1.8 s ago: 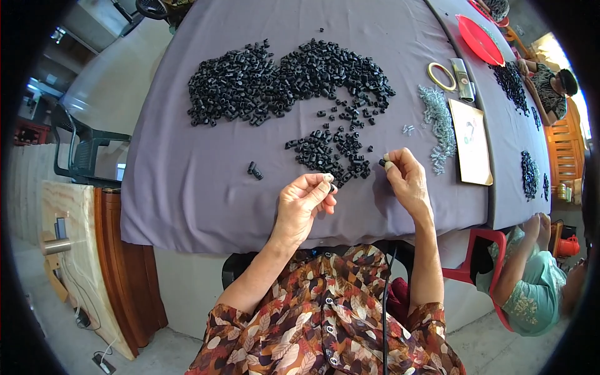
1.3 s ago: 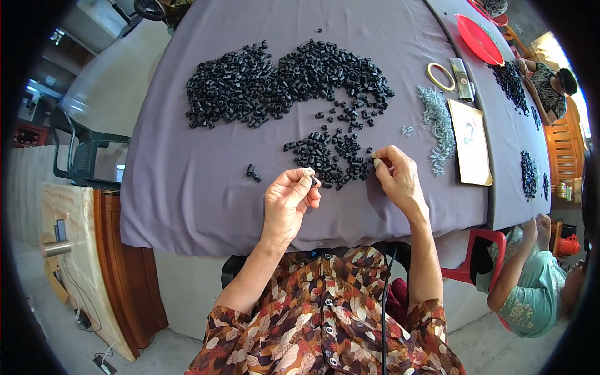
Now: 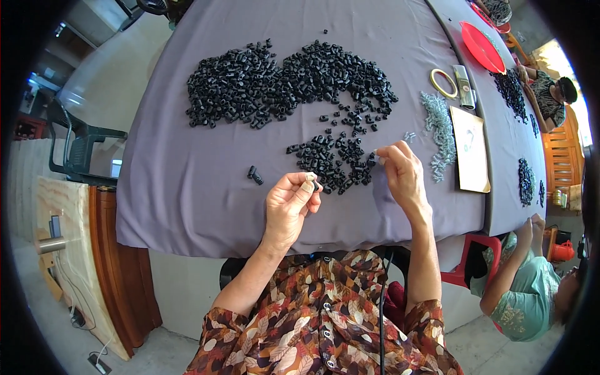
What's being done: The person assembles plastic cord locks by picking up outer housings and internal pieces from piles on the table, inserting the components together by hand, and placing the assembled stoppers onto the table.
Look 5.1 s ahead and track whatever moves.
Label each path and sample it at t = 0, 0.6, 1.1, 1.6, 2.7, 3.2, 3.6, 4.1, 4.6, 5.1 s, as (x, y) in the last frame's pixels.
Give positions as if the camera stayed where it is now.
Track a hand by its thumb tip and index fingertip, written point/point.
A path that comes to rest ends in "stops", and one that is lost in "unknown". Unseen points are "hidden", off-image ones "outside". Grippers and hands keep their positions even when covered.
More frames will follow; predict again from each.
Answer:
black cord lock housing: (315, 186) (326, 190) (342, 197) (348, 200) (347, 205) (347, 206) (349, 206) (346, 210) (347, 214) (341, 212)
black cord lock plunger: hidden (381, 155) (356, 199) (352, 200) (351, 205) (349, 205) (349, 206) hidden hidden hidden
left hand: (308, 183)/(313, 178) (320, 190)/(324, 181) (338, 192)/(339, 188) (342, 193)/(343, 190) (342, 202)/(345, 201) (342, 203)/(344, 202) (343, 201)/(348, 200) (341, 202)/(336, 192) (343, 210)/(342, 201) (332, 206)/(337, 200)
right hand: (386, 160)/(381, 155) (384, 156)/(385, 151) (357, 202)/(358, 196) (353, 204)/(355, 199) (351, 210)/(355, 209) (350, 209)/(356, 209) (349, 211)/(355, 208) (347, 215)/(345, 200) (346, 221)/(345, 208) (340, 221)/(340, 205)

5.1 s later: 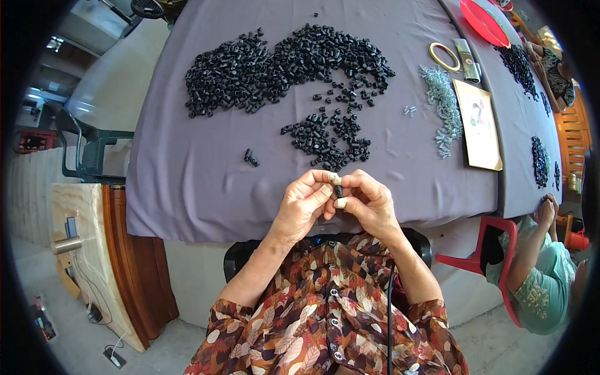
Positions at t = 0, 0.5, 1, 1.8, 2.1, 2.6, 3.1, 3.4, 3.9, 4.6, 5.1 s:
black cord lock housing: (337, 190) (341, 193) (334, 196) (263, 161) stops
black cord lock housing: hidden hidden hidden hidden (330, 168) (334, 172) (337, 176) (338, 178) (340, 182) (311, 175) (295, 165)
small metal spring: hidden hidden hidden hidden hidden (407, 114) (413, 132) (355, 171) (345, 180) hidden hidden
left hand: (330, 185)/(334, 178) (334, 183)/(337, 178) (334, 192)/(331, 179) (326, 175)/(327, 168) (330, 172)/(328, 168) (320, 181)/(323, 175) (328, 182)/(328, 174) (336, 183)/(339, 176) (336, 185)/(340, 180) (304, 174)/(308, 169) (288, 166)/(290, 161)
right hand: (340, 200)/(338, 184) (337, 203)/(341, 187) (337, 205)/(335, 187) (370, 171)/(372, 165) (413, 139)/(415, 133) (411, 115)/(416, 116) (415, 135)/(415, 133) (362, 172)/(360, 167) (351, 185)/(351, 179) (338, 189)/(340, 181) (318, 175)/(309, 164)

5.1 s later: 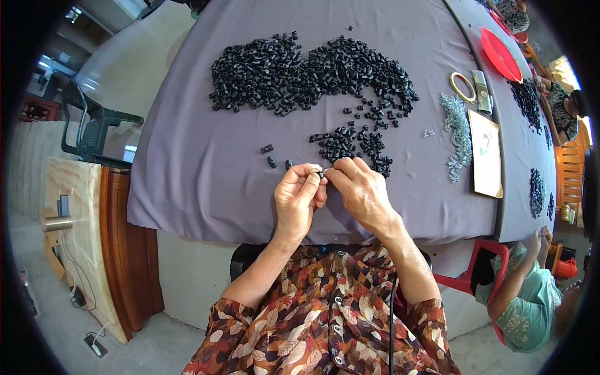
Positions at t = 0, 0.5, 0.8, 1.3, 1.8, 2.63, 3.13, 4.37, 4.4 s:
black cord lock housing: (321, 174) (334, 183) (353, 190) (361, 194) (362, 195) (360, 206) (361, 204) hidden hidden
black cord lock plunger: hidden (358, 173) (367, 185) (367, 193) (367, 195) (364, 205) (364, 203) hidden hidden
left hand: (314, 174)/(316, 169) (329, 183)/(331, 176) (348, 190)/(349, 185) (357, 193)/(359, 189) (358, 193)/(361, 191) (360, 203)/(360, 204) (359, 202)/(362, 201) (363, 199)/(360, 190) (363, 201)/(360, 190)
right hand: (340, 186)/(333, 174) (365, 178)/(361, 169) (370, 187)/(366, 181) (371, 195)/(371, 188) (370, 196)/(371, 193) (365, 207)/(372, 208) (367, 205)/(372, 206) (361, 210)/(360, 197) (361, 210)/(359, 197)

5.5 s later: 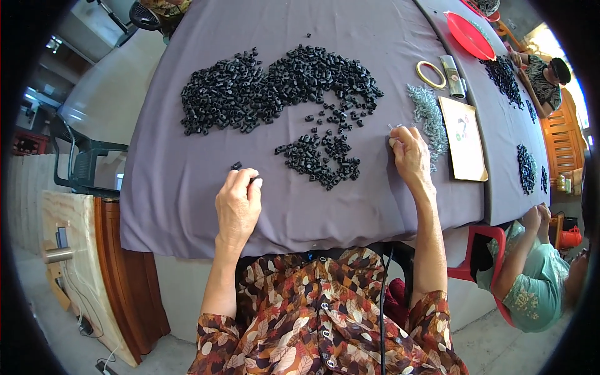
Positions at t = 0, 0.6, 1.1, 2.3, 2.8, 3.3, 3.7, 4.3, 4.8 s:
black cord lock housing: hidden hidden hidden (357, 174) (352, 189) (338, 213) (313, 193) (316, 194) (318, 197)
small metal spring: (394, 134) hidden hidden (367, 174) (359, 187) hidden hidden hidden hidden
left hand: (257, 181)/(255, 176) (326, 175)/(327, 172) (356, 160)/(356, 161) (357, 178)/(360, 168) (348, 191)/(350, 184) (336, 216)/(339, 210) (311, 197)/(310, 186) (313, 197)/(314, 190) (316, 198)/(319, 191)
right hand: (398, 142)/(395, 135) (388, 157)/(390, 151) (383, 165)/(387, 164) (371, 178)/(374, 172) (367, 191)/(365, 182) (344, 215)/(346, 207) (342, 191)/(342, 187) (330, 192)/(333, 189) (337, 193)/(336, 185)

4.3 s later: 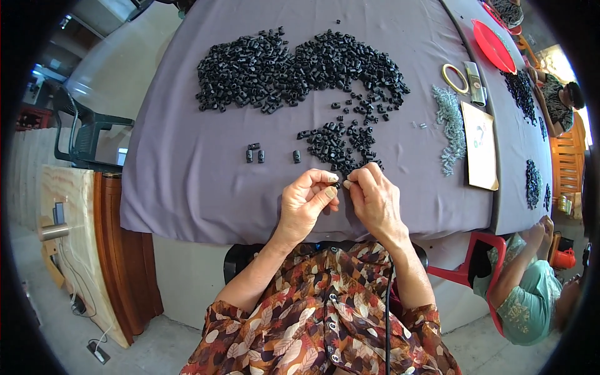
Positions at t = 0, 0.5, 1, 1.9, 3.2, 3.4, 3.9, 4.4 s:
black cord lock housing: (337, 185) (339, 188) (345, 188) (352, 196) (347, 217) (348, 218) hidden hidden
black cord lock plunger: (347, 179) (351, 181) (355, 186) (354, 195) hidden hidden hidden hidden
left hand: (334, 187)/(334, 180) (336, 189)/(339, 182) (340, 188)/(343, 183) (345, 194)/(349, 191) (346, 205)/(344, 195) (347, 203)/(348, 193) (305, 158)/(307, 151) (279, 155)/(275, 153)
right hand: (350, 184)/(353, 181) (357, 185)/(358, 178) (358, 187)/(357, 181) (357, 196)/(360, 194) (348, 216)/(347, 202) (348, 213)/(347, 201) (352, 200)/(349, 186) (407, 157)/(406, 152)

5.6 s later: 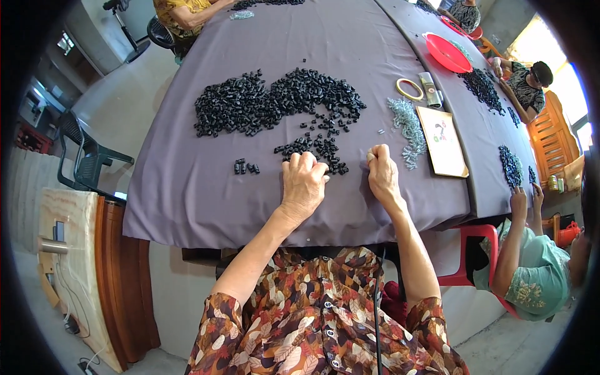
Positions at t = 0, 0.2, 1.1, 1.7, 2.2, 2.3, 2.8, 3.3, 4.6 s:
black cord lock housing: hidden hidden (329, 189) (322, 185) (320, 185) (320, 186) (324, 192) (300, 177) (302, 179)
left hand: (327, 177)/(325, 174) (329, 173)/(326, 170) (323, 190)/(324, 186) (317, 184)/(320, 183) (314, 182)/(321, 178) (316, 183)/(323, 180) (319, 191)/(325, 188) (295, 174)/(298, 171) (297, 178)/(300, 175)
right hand: (373, 156)/(375, 155) (365, 166)/(366, 163) (338, 190)/(337, 189) (335, 188)/(338, 178) (327, 193)/(331, 183) (327, 192)/(330, 184) (325, 196)/(330, 188) (320, 168)/(321, 164) (343, 130)/(345, 127)

